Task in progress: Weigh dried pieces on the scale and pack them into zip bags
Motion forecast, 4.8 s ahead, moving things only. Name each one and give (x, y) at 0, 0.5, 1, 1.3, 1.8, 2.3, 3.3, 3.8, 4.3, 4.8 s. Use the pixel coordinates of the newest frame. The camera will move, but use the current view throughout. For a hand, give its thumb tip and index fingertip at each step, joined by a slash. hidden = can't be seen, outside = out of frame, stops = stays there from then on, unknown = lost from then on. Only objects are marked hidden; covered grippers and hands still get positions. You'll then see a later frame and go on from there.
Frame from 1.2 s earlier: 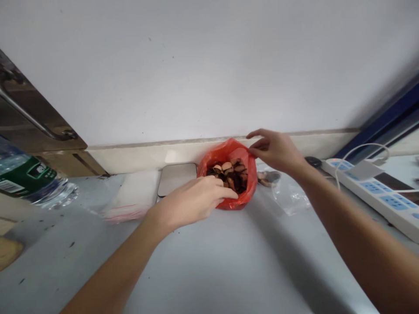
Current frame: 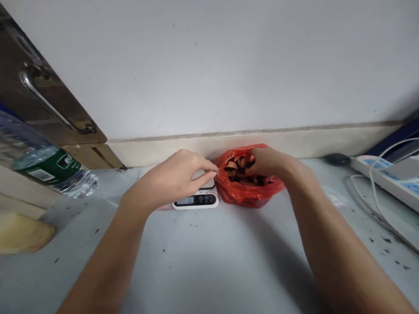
handful of dried brown pieces: hidden (252, 168) (221, 155) (189, 172) stops
left hand: (208, 174)/(216, 183) (199, 176)/(204, 179) (177, 178)/(182, 164) (171, 179)/(174, 169) (176, 179)/(177, 169) (155, 195)/(158, 186) (138, 187)/(154, 182) (142, 187)/(156, 183) stops
right hand: (248, 175)/(246, 173) (261, 172)/(248, 171) (224, 154)/(213, 151) (187, 171)/(186, 163) (195, 172)/(187, 167) (202, 164)/(198, 162) (243, 166)/(229, 162) (203, 168)/(189, 168) (206, 171)/(200, 169) (221, 165)/(212, 166)

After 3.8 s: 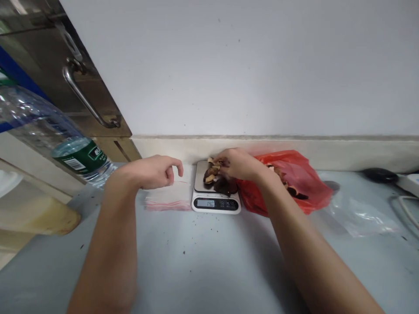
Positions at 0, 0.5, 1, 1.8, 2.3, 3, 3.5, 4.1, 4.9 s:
clear zip bag: hidden hidden hidden hidden (177, 180) (199, 166) (197, 160) (186, 180) (196, 161)
handful of dried brown pieces: (215, 174) (216, 174) (216, 173) (216, 173) (216, 173) (216, 173) (216, 173) (211, 178) (199, 161)
left hand: (167, 184)/(178, 181) (167, 182)/(179, 179) (165, 184)/(180, 180) (171, 184)/(185, 179) (176, 176)/(187, 170) (197, 152)/(193, 141) (209, 183)/(204, 146) (195, 197)/(194, 173) (212, 168)/(207, 143)
right hand: (226, 170)/(211, 169) (230, 173)/(223, 170) (251, 169)/(241, 170) unknown

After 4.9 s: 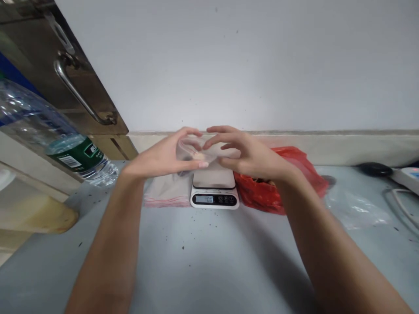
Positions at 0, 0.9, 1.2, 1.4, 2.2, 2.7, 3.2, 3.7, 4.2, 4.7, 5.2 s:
clear zip bag: (194, 157) (223, 170) (228, 174) (227, 174) (169, 155) hidden (367, 194) (344, 186) (367, 191) stops
handful of dried brown pieces: (196, 157) (220, 181) (226, 178) (222, 177) (168, 167) (274, 147) (334, 174) (330, 172) (326, 170) stops
left hand: (209, 164)/(205, 138) (211, 141)/(211, 149) (218, 150)/(219, 158) (214, 147)/(215, 159) (169, 129)/(169, 130) (272, 123)/(284, 127) (295, 187)/(296, 191) (277, 185)/(272, 195) (269, 182)/(264, 192) (257, 176)/(255, 184) (245, 172)/(245, 178)
right hand: (217, 159)/(205, 154) (228, 147)/(229, 144) (211, 151)/(222, 158) (214, 151)/(226, 156) (251, 144)/(250, 141) (291, 142)/(274, 142) (338, 199)/(320, 181) (304, 182)/(299, 167) (336, 154)/(317, 150) (267, 189)/(255, 174) (258, 175)/(259, 180)

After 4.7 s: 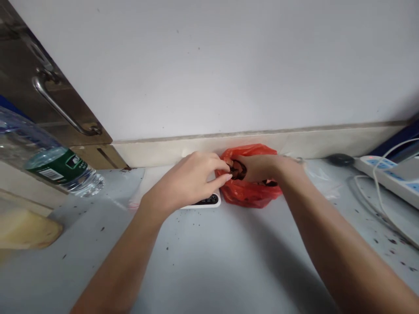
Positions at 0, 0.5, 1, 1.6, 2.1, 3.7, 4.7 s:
handful of dried brown pieces: hidden hidden hidden (251, 156) (214, 150) (200, 171) (197, 174)
left hand: (227, 175)/(228, 183) (216, 172)/(220, 177) (212, 172)/(214, 174) (209, 173)/(211, 174) (179, 182)/(179, 174) (174, 186)/(170, 184) (172, 186)/(171, 182)
right hand: (244, 186)/(235, 173) (237, 174)/(237, 179) (245, 175)/(247, 178) (250, 168)/(243, 166) (209, 158)/(204, 148) unknown

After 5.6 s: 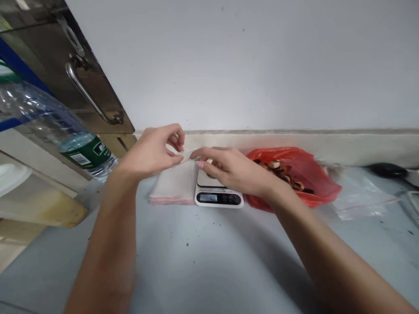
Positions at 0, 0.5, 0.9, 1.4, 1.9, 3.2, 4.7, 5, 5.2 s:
clear zip bag: (180, 171) (203, 153) (203, 164) (190, 173) (197, 176) (195, 173) (197, 166) (206, 160) (217, 168)
handful of dried brown pieces: (223, 174) (227, 177) (227, 177) (218, 170) (213, 166) (218, 160) (210, 155) (205, 181) (211, 191)
left hand: (184, 156)/(181, 150) (206, 157)/(204, 133) (220, 192)/(215, 148) (197, 193)/(192, 167) (209, 197)/(200, 171) (215, 189)/(200, 170) (215, 180)/(201, 159) (224, 173)/(216, 139) (226, 152)/(223, 152)
right hand: (197, 161)/(190, 162) (205, 156)/(216, 163) (208, 164)/(223, 168) (226, 173)/(235, 168) (224, 174)/(221, 167) (219, 166)/(205, 166) (218, 154)/(212, 154) (222, 150)/(220, 146) (232, 151)/(241, 155)

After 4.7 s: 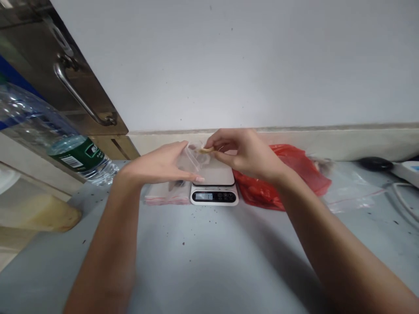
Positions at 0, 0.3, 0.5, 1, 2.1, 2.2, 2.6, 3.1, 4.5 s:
clear zip bag: (191, 166) (199, 159) (209, 167) (218, 160) (221, 163) (221, 162) (222, 161) (237, 159) (344, 179)
handful of dried brown pieces: (203, 154) (196, 180) (201, 189) (218, 175) (227, 172) (222, 174) (222, 177) (223, 170) hidden
left hand: (209, 178)/(196, 158) (216, 171)/(209, 138) (217, 150)/(216, 150) (210, 144)/(211, 149) (212, 146)/(205, 162) (208, 143)/(199, 160) (202, 142)/(195, 158) (242, 135)/(235, 144) (262, 178)/(255, 182)
right hand: (211, 153)/(205, 152) (213, 149)/(211, 145) (222, 150)/(232, 153) (229, 142)/(230, 138) (225, 147)/(235, 157) (231, 145)/(239, 153) (251, 143)/(261, 148) (251, 163)/(240, 152) (278, 185)/(263, 173)

